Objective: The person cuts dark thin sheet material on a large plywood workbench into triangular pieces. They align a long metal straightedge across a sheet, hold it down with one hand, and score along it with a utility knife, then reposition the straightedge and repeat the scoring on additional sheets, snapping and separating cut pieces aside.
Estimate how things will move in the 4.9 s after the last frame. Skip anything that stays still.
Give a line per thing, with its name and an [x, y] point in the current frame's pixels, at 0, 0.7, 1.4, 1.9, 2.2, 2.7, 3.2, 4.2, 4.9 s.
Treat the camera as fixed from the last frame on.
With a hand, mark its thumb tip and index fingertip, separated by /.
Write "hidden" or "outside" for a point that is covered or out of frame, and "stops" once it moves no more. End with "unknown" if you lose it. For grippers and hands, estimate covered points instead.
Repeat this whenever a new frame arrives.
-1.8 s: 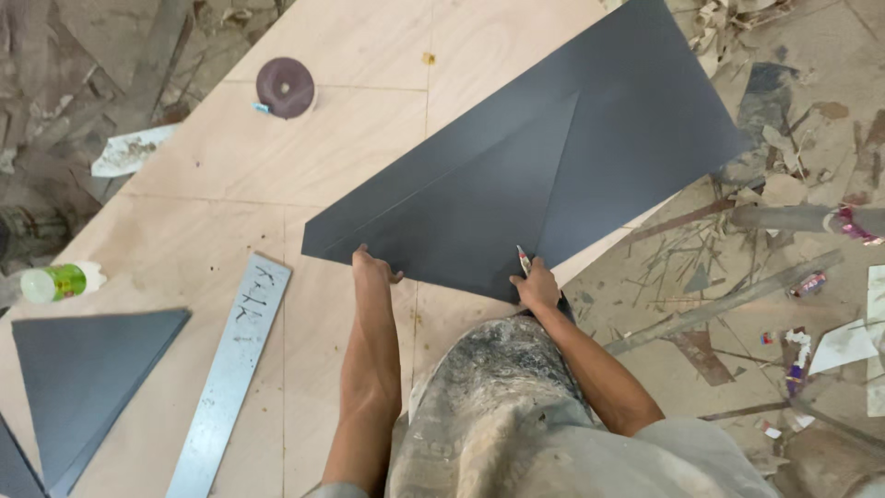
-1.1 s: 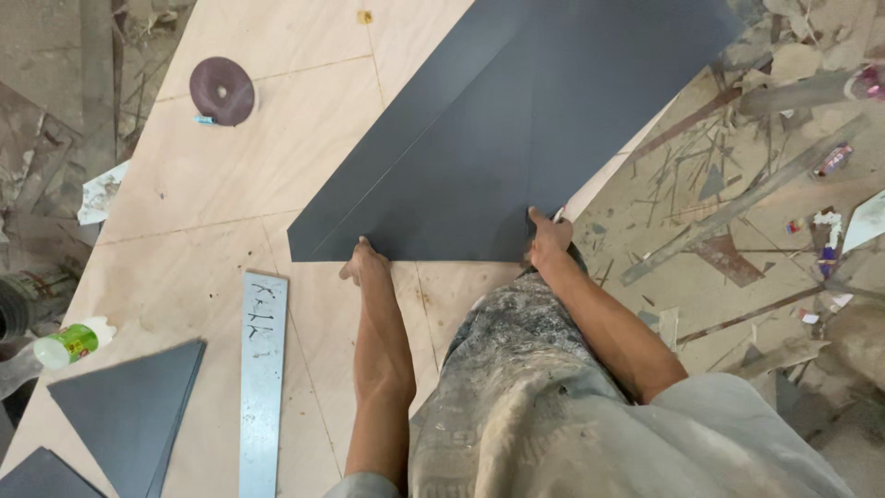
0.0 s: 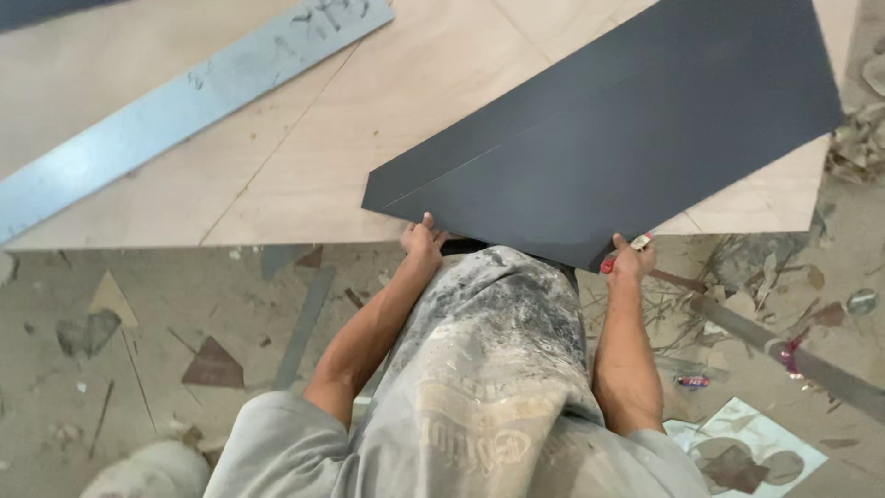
dark triangular sheet piece: [539, 187] [551, 182] [528, 198] [556, 178] [545, 179] [551, 164] [542, 166] [550, 158] [547, 167]
large dark gray sheet: [657, 125] [648, 121] [643, 133] [664, 129] [646, 141] [661, 127] [657, 122] [662, 94] [660, 101]
red and white utility knife: [632, 249] [617, 275] [605, 274] [610, 273] [605, 273] [599, 271] [598, 266] stops
left hand: [428, 205]/[429, 207] [409, 218]/[407, 237] [398, 225]/[394, 227] [404, 213]/[403, 213] [393, 218]/[392, 219] [388, 207]/[379, 209] [385, 205]/[378, 202] [394, 197]/[384, 193] [392, 197]/[378, 189]
right hand: [616, 224]/[635, 217] [597, 246]/[598, 255] [588, 251]/[599, 255] [613, 245]/[617, 247] [603, 251]/[605, 251] [598, 242]/[602, 248] [599, 238]/[600, 246] [599, 226]/[592, 238] [597, 223]/[590, 233]

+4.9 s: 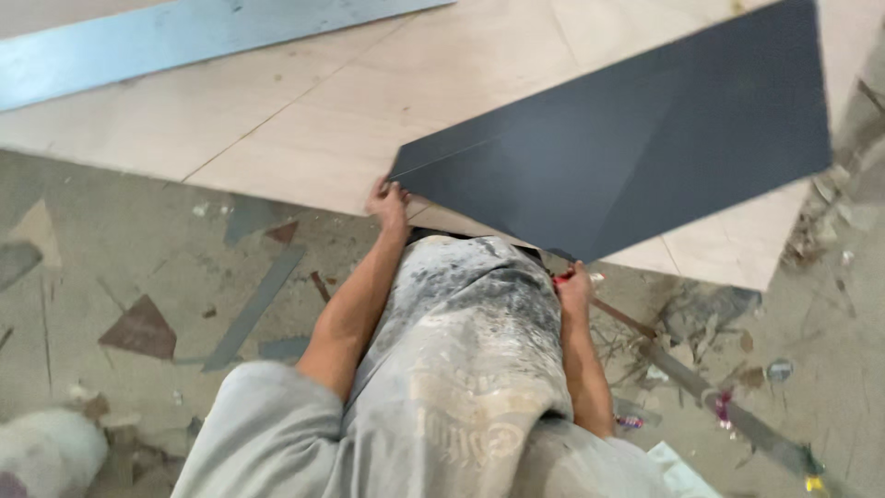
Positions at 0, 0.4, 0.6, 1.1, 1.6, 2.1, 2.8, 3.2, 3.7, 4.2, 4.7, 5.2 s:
dark triangular sheet piece: [553, 176] [553, 174] [551, 172] [552, 169] [557, 138] [558, 144] [551, 139] [565, 133] [560, 135] [546, 146] [535, 145] [519, 160]
large dark gray sheet: [671, 136] [672, 143] [666, 152] [662, 160] [676, 117] [665, 126] [665, 113] [678, 90] [678, 85] [670, 117] stops
red and white utility knife: [577, 278] [576, 280] [577, 279] [577, 275] [598, 245] [600, 247] [602, 232] [609, 231] [607, 231] [598, 238] [562, 251] [550, 270]
left hand: [396, 169]/[382, 158] [387, 165]/[383, 159] [385, 169]/[379, 168] [386, 166]/[378, 164] [390, 148]/[383, 146] [386, 155]/[381, 153] [395, 148]/[386, 147] [398, 155]/[388, 152] [401, 159]/[393, 155] [378, 162]/[365, 162] [595, 149]/[637, 96] [556, 137]/[606, 79]
right hand: [585, 242]/[578, 250] [589, 247]/[586, 253] [581, 250]/[581, 258] [579, 248]/[581, 250] [599, 218]/[598, 225] [593, 226]/[592, 227] [591, 222]/[589, 234] [591, 222]/[591, 230] [589, 218]/[591, 225] [582, 225]/[585, 238] [551, 243]/[556, 256] [541, 260]/[547, 271]

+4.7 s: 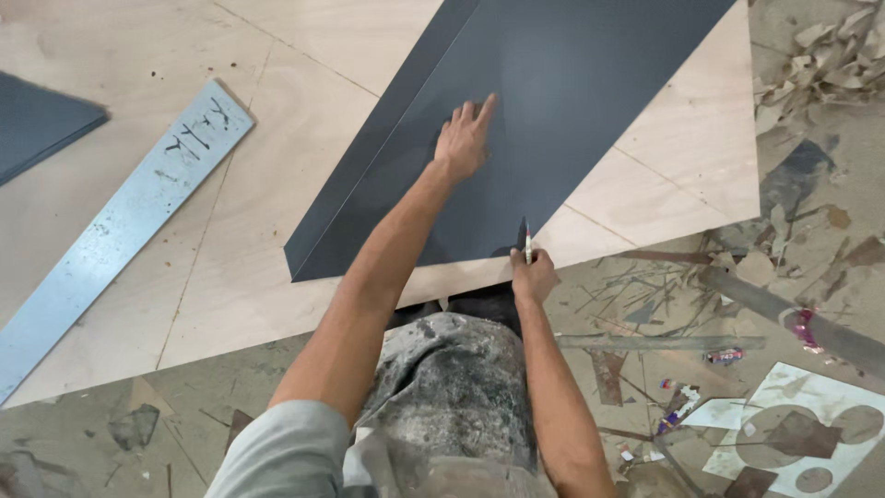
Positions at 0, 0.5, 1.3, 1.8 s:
dark triangular sheet piece: [437, 173] [430, 195] [445, 187] [448, 187]
red and white utility knife: [528, 250] [520, 280] [508, 59] [510, 64]
left hand: [491, 152]/[500, 81] [456, 151]/[471, 69] [471, 149]/[488, 81] [470, 158]/[491, 94]
right hand: [513, 249]/[526, 257] [505, 276]/[519, 280] [501, 66]/[510, 82] [501, 74]/[516, 89]

